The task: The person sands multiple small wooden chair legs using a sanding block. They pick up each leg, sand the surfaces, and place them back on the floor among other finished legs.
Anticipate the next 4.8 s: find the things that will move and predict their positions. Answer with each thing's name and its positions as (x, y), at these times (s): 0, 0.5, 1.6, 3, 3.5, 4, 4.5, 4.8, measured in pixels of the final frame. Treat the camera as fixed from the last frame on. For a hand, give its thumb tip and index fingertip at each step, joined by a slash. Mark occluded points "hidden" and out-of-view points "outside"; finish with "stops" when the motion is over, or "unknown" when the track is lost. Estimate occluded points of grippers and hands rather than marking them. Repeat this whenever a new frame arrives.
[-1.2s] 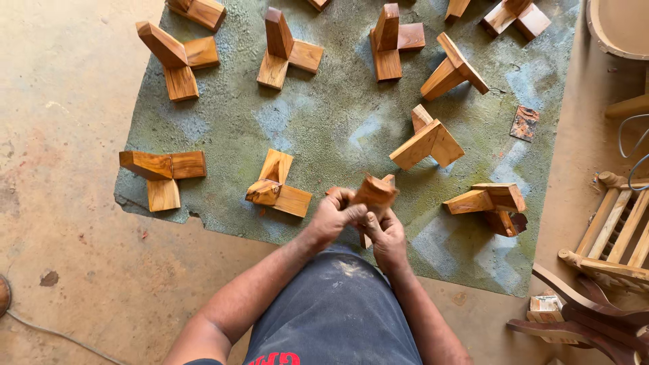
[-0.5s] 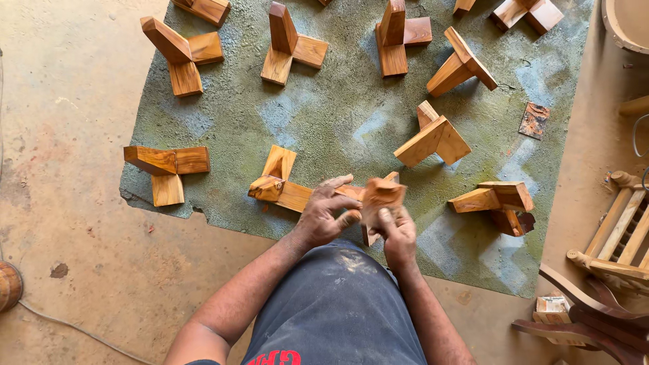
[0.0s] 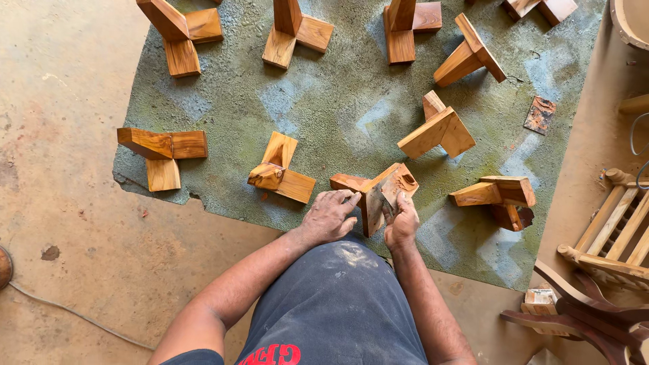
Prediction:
small square plate with orange putty: (399, 187) (398, 190) (401, 192) (394, 196) (395, 197) (398, 196) (398, 195) (376, 212)
left hand: (355, 222)/(358, 195) (354, 224)/(361, 201) (350, 193)/(363, 186) (362, 184)/(369, 182) (348, 182)/(361, 191) (343, 199)/(354, 201) (342, 205)/(352, 193) (358, 208)/(361, 177)
right hand: (404, 195)/(399, 190) (403, 199)/(399, 192) (406, 201)/(401, 195) (400, 204)/(396, 197) (401, 205)/(396, 197) (403, 205)/(398, 197) (402, 204)/(396, 197) (388, 215)/(375, 199)

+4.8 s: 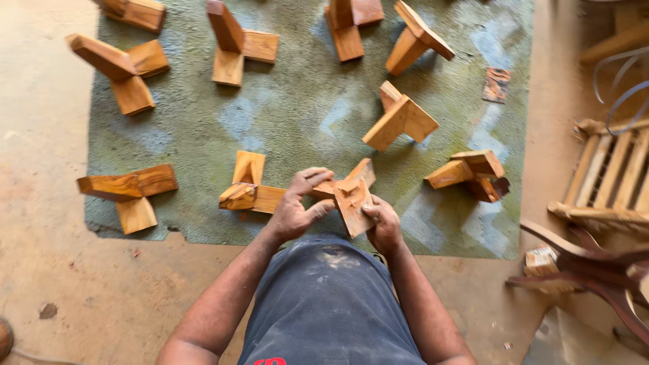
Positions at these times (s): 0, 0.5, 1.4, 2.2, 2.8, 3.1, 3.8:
small square plate with orange putty: (356, 206) (354, 199) (393, 178) stops
light wooden leg with knot and L-shaped base: (246, 190) (246, 190) (246, 190) (247, 182) (242, 156) (244, 150) (240, 149)
left hand: (333, 207)/(331, 176) (341, 218)/(339, 200) (272, 213)/(270, 211) (246, 215)/(244, 210) (260, 168)/(263, 151) (274, 163)/(283, 140) (277, 183)/(284, 149)
right hand: (368, 207)/(353, 194) (369, 200)/(354, 188) (360, 181)/(373, 173) (280, 200)/(282, 169) (271, 175)/(268, 131) (278, 174)/(272, 131) (277, 179)/(270, 134)

